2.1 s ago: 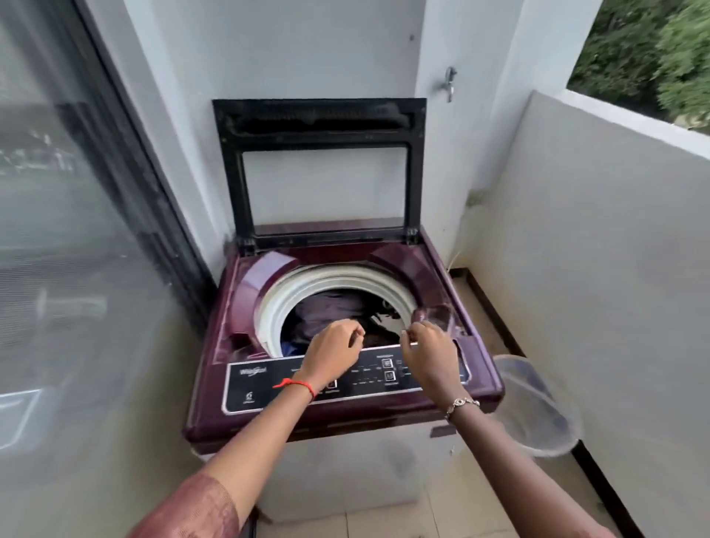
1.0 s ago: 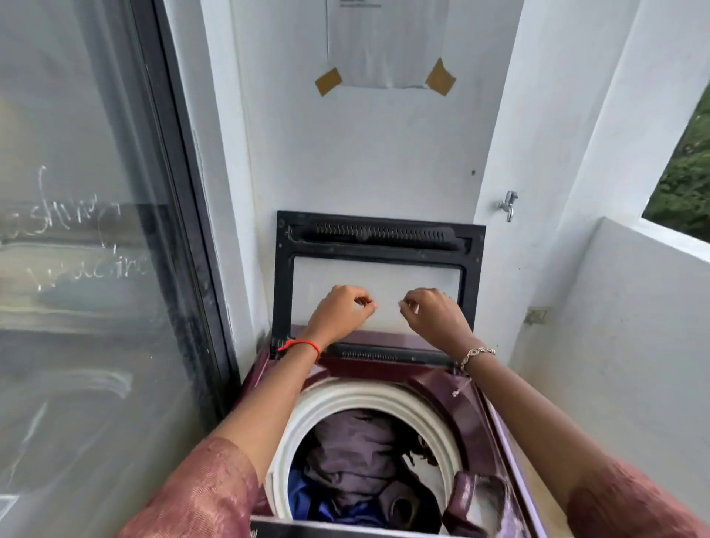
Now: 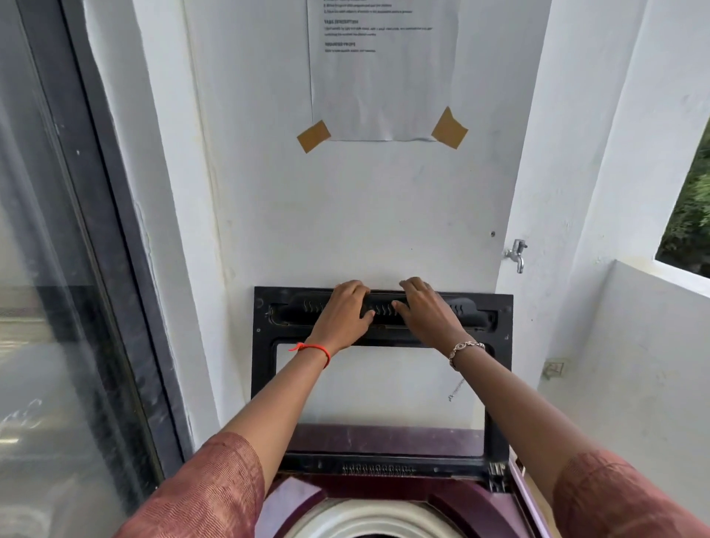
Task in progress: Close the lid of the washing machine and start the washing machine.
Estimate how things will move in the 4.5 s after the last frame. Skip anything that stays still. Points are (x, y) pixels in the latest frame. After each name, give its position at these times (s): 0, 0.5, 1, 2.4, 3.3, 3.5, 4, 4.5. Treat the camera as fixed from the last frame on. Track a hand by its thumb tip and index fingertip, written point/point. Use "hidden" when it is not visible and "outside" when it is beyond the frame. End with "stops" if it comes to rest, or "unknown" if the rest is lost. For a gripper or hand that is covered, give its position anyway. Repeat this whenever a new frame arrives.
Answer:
maroon washing machine lid with glass window: (380, 385) (382, 386) (384, 393) outside outside outside outside outside
left hand: (374, 307)/(369, 286) (375, 304)/(367, 282) (375, 312)/(370, 296) outside outside outside outside outside
right hand: (395, 299)/(402, 286) (397, 298)/(405, 293) (404, 312)/(413, 301) outside outside outside outside outside

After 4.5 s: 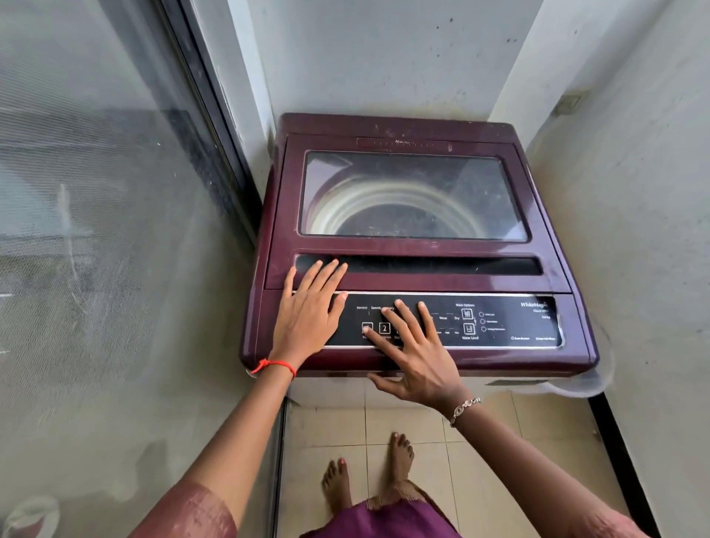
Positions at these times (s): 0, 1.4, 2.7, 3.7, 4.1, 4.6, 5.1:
right hand: (367, 369)/(367, 324) (479, 307)/(473, 315) (472, 310)/(465, 316) (402, 335)/(397, 327) (400, 333)/(400, 335) (399, 339)/(397, 334) (404, 336)/(408, 339)

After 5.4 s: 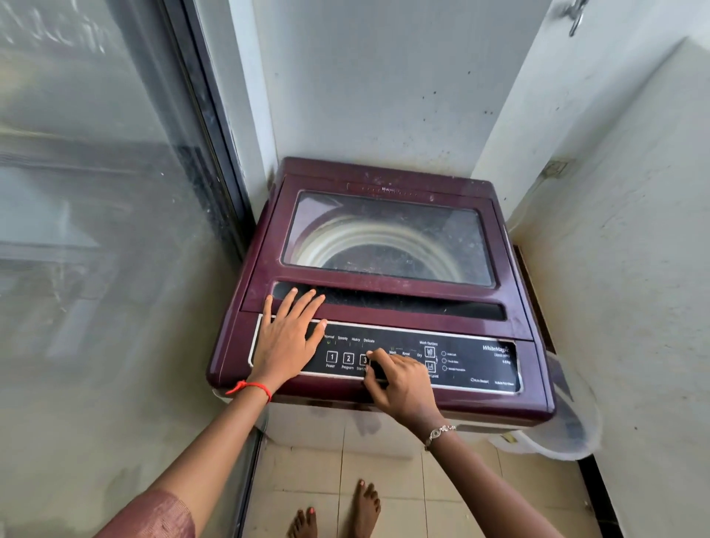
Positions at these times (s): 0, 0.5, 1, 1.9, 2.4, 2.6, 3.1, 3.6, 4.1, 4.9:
left hand: (325, 320)/(320, 298) (320, 319)/(319, 289) (330, 295)/(328, 264) (332, 290)/(330, 260) (338, 285)/(334, 259) (335, 285)/(334, 258) (335, 284)/(334, 256) (337, 283)/(336, 256) (340, 280)/(339, 253) (350, 277)/(344, 245)
right hand: (369, 368)/(372, 368) (419, 325)/(419, 339) (415, 299)/(418, 279) (418, 293)/(419, 269) (421, 289)/(425, 268) (422, 289)/(426, 267) (423, 288)/(427, 267) (425, 287)/(428, 266) (427, 284)/(431, 261) (435, 281)/(435, 253)

